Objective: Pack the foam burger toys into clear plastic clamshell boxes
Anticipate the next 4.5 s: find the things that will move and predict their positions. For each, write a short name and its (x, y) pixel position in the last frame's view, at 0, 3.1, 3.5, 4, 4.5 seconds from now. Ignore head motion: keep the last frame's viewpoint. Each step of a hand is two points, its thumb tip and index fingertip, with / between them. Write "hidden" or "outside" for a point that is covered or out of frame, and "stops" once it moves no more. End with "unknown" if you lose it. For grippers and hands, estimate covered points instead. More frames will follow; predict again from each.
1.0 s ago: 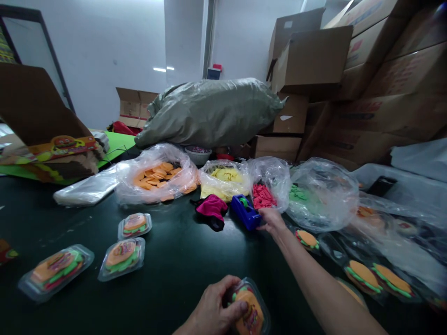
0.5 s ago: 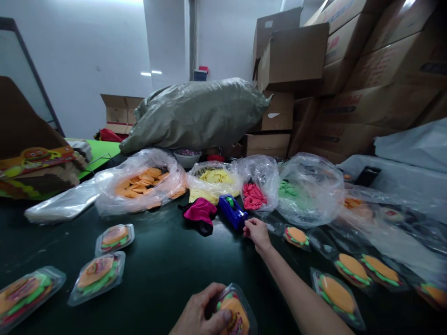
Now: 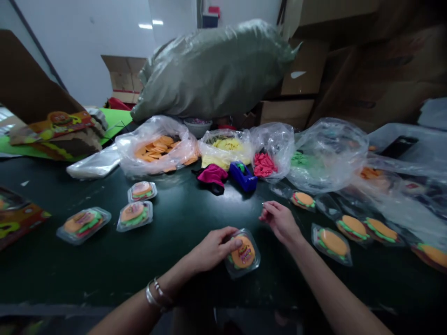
foam burger in clear clamshell box: (242, 253) (172, 200) stops
foam burger in clear clamshell box: (332, 244) (332, 244) (326, 236) (270, 203) (257, 197)
foam burger in clear clamshell box: (304, 201) (304, 201) (304, 201) (296, 194) (288, 215)
left hand: (242, 243)/(245, 239) (266, 197)/(262, 199) (338, 249)/(328, 221) (277, 208)/(266, 191) (262, 203)/(255, 186)
right hand: (261, 200)/(261, 205) (350, 265)/(351, 236) (331, 257)/(332, 226) (300, 208)/(299, 189) (284, 224)/(294, 207)

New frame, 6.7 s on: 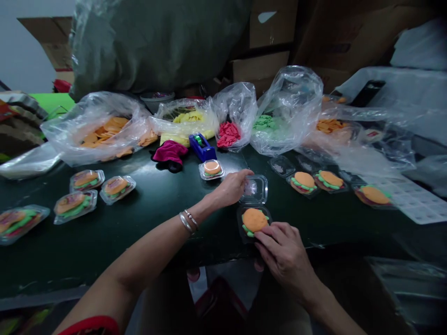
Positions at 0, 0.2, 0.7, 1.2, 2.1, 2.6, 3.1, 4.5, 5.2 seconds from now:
foam burger in clear clamshell box: (254, 221) (253, 221) (257, 222) (261, 223) (256, 223) (253, 225) (252, 225) outside outside
left hand: (245, 181)/(253, 175) (245, 181)/(255, 175) (248, 205)/(261, 192) (254, 248)/(271, 239) (258, 243)/(258, 216) (244, 211)/(241, 217) (250, 212)/(240, 218) outside outside
right hand: (262, 240)/(253, 236) (261, 241)/(252, 235) (260, 237)/(271, 232) (258, 244)/(263, 212) (261, 239)/(252, 215) (262, 241)/(253, 216) (261, 238)/(254, 214) outside outside

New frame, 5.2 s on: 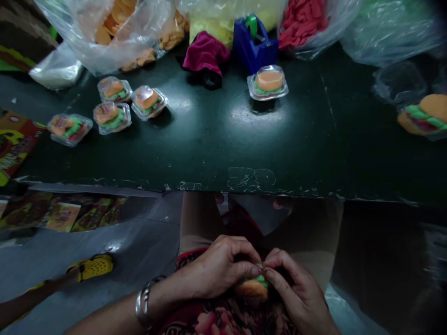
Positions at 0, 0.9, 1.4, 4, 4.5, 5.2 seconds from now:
foam burger in clear clamshell box: (267, 84) (267, 84) (267, 84) (247, 82) (301, 50) (310, 49)
foam burger in clear clamshell box: (252, 287) (252, 280) (239, 248) (226, 126) (227, 129) (228, 132)
left hand: (263, 272)/(264, 274) (241, 266)/(235, 263) (232, 239)/(237, 226) (218, 129)/(227, 117) unknown
right hand: (267, 269)/(267, 279) (266, 262)/(268, 271) (246, 229)/(247, 232) (244, 101)/(244, 68) (281, 60)/(289, 30) (254, 38)/(258, 43)

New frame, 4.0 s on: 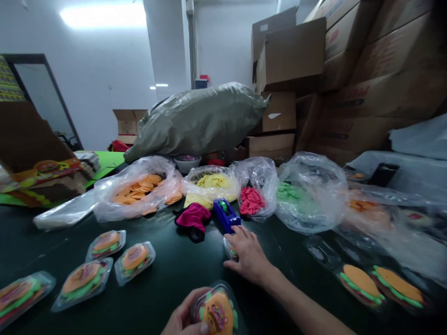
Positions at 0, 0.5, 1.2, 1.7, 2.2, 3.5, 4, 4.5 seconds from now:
foam burger in clear clamshell box: (231, 246) (263, 222) (269, 223) stops
foam burger in clear clamshell box: (217, 314) (217, 317) (217, 324) (215, 318) (215, 321) outside hidden hidden
right hand: (230, 262)/(228, 235) (252, 227)/(252, 212) (233, 216)/(235, 216) (236, 221)/(235, 222) (234, 225)/(233, 227) outside unknown

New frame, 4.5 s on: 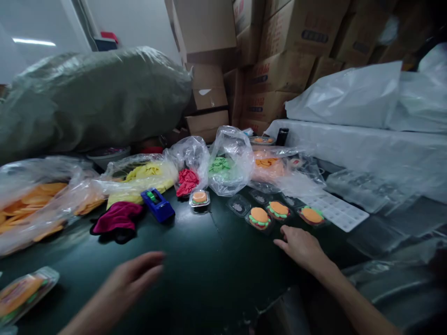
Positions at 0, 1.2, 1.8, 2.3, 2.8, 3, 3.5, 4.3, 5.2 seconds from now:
foam burger in clear clamshell box: (259, 218) (190, 306) (188, 307) (190, 296) (189, 302) (189, 295) (191, 297) (190, 324) outside
right hand: (279, 241)/(281, 237) (203, 334)/(195, 284) (196, 334)/(189, 288) (194, 324)/(204, 266) (201, 320)/(191, 279) (203, 321)/(189, 287) (202, 319)/(189, 286) (208, 331)/(199, 292) outside

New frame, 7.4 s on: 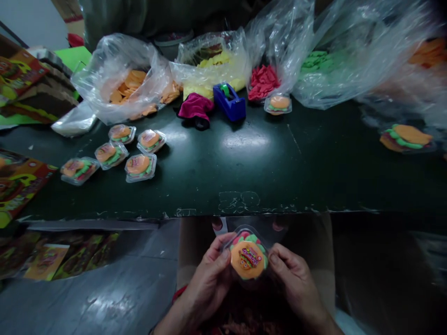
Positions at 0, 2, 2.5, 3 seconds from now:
foam burger in clear clamshell box: (248, 257) (260, 299) (283, 320) (286, 327)
left hand: (232, 248)/(234, 235) (258, 282)/(260, 285) (283, 298)/(280, 297) (283, 298)/(287, 311)
right hand: (268, 254)/(274, 273) (280, 298)/(273, 286) (284, 295)/(284, 303) (289, 300)/(290, 312)

